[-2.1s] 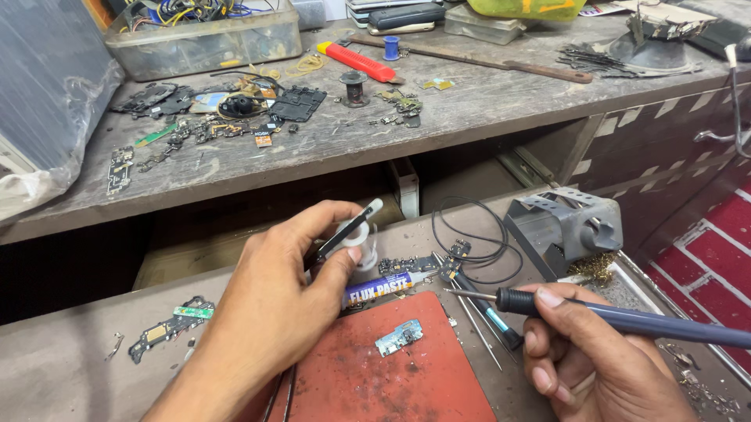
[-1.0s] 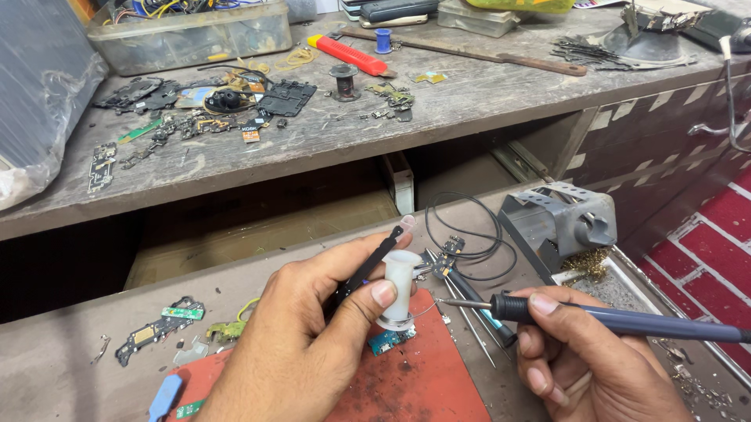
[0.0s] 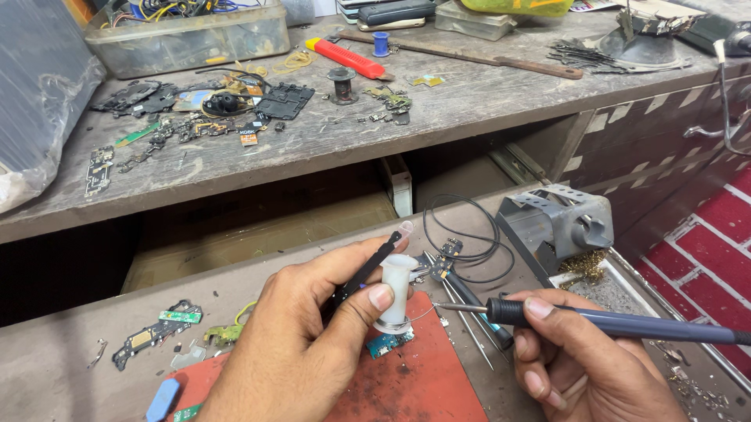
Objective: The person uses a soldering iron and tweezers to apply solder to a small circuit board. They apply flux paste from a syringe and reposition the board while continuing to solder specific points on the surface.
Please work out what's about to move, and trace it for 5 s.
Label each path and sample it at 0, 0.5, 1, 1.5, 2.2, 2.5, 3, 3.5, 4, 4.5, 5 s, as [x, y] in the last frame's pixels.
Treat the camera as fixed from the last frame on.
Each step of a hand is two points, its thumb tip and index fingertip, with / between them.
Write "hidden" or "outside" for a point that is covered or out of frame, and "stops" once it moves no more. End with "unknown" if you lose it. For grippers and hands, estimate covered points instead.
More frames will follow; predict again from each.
blue-grey soldering iron: [595, 322] [595, 322] [595, 322] [594, 323] [593, 322] [591, 323] [588, 328] [573, 361] [529, 383] [513, 386] [510, 388]
black tweezers: [367, 270] [365, 269] [364, 268] [363, 269] [280, 241] [282, 254] [352, 227] [336, 266] [345, 280] stops
white solder wire spool: [395, 293] [394, 292] [393, 292] [393, 291] [304, 254] [301, 266] [299, 263] stops
left hand: [389, 293]/[404, 259] [386, 293]/[398, 254] [384, 293]/[396, 255] [386, 292]/[395, 253] [298, 262]/[296, 223] [301, 282]/[298, 238] [347, 266]/[364, 263] [362, 311]/[354, 270] [362, 317]/[360, 287] [364, 322]/[365, 294] [365, 322]/[366, 295]
right hand: [542, 307]/[520, 308] [543, 307]/[515, 311] [543, 308]/[518, 309] [543, 310]/[519, 307] [539, 305]/[515, 309] [536, 305]/[513, 305] [533, 314]/[514, 304] [488, 346]/[484, 323] [461, 371]/[467, 341] [445, 382]/[448, 349] [447, 386]/[440, 354]

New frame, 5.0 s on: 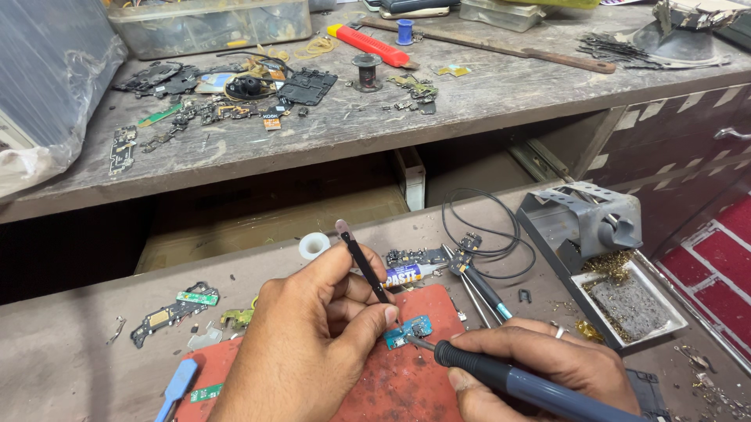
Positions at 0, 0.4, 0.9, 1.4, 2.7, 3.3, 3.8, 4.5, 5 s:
blue-grey soldering iron: [529, 387] [529, 390] [561, 397] [560, 392] stops
left hand: [383, 314]/[384, 287] [383, 314]/[384, 285] [389, 316]/[381, 295] [388, 312]/[382, 284] [387, 315]/[377, 290] [388, 316]/[382, 285] [384, 318]/[378, 286] [387, 314]/[379, 289] [386, 313]/[371, 296]

